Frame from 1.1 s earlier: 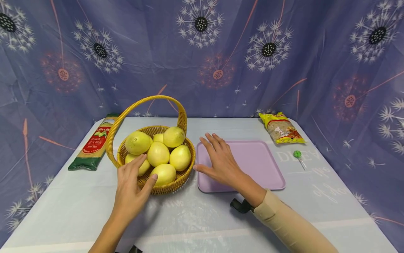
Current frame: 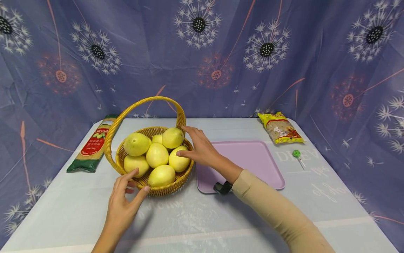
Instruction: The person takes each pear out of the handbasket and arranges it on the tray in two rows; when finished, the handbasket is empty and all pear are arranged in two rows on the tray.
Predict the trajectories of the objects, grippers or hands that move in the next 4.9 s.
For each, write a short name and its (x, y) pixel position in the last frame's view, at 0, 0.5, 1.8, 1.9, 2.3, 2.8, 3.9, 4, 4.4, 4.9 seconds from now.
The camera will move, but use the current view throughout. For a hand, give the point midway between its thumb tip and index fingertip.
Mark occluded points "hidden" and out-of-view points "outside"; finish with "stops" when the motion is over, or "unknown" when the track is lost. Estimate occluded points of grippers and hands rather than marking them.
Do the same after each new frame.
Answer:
right hand: (178, 140) (173, 138) (170, 138) (170, 138) stops

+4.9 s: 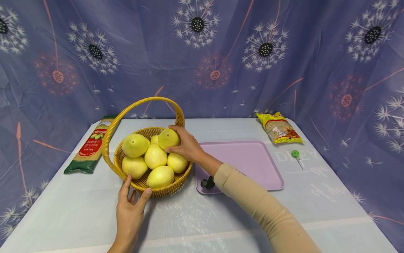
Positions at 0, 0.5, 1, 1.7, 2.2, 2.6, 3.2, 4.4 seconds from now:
yellow pear: (169, 139) (169, 140) (171, 139) (184, 136) (194, 135) (201, 135) (205, 138) (205, 145)
right hand: (166, 138) (167, 137) (170, 137) (184, 135) (195, 135) (201, 134) (205, 137) (205, 142)

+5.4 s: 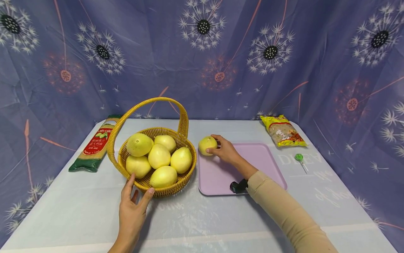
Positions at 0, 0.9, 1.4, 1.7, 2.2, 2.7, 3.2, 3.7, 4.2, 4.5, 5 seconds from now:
right hand: (209, 143) (208, 142) (206, 137) (203, 136) (194, 137) (181, 139) (167, 138) (158, 136) (149, 135) (146, 134) unknown

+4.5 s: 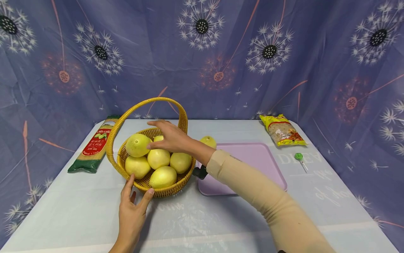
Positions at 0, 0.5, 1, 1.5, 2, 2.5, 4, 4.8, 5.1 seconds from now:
yellow pear: (138, 145) (138, 145) (138, 145) (138, 145) (138, 145) (137, 146) (138, 145) (146, 141) (151, 140)

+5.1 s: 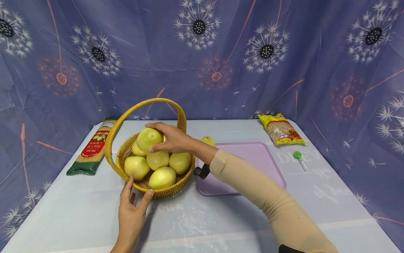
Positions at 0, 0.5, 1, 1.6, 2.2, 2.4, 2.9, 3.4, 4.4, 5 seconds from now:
yellow pear: (150, 141) (161, 138) (172, 136) (183, 135) (195, 134) (200, 134) (208, 134) (216, 135) (226, 139) (226, 142)
right hand: (145, 138) (157, 135) (170, 133) (182, 133) (195, 132) (200, 132) (209, 132) (216, 132) (226, 135) (226, 138)

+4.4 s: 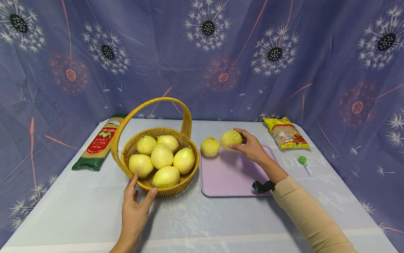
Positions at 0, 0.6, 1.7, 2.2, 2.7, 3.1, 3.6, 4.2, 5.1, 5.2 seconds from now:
right hand: (232, 137) (231, 140) (230, 143) (230, 142) (230, 143) (231, 142) (231, 137) (221, 135) (196, 137) (193, 137)

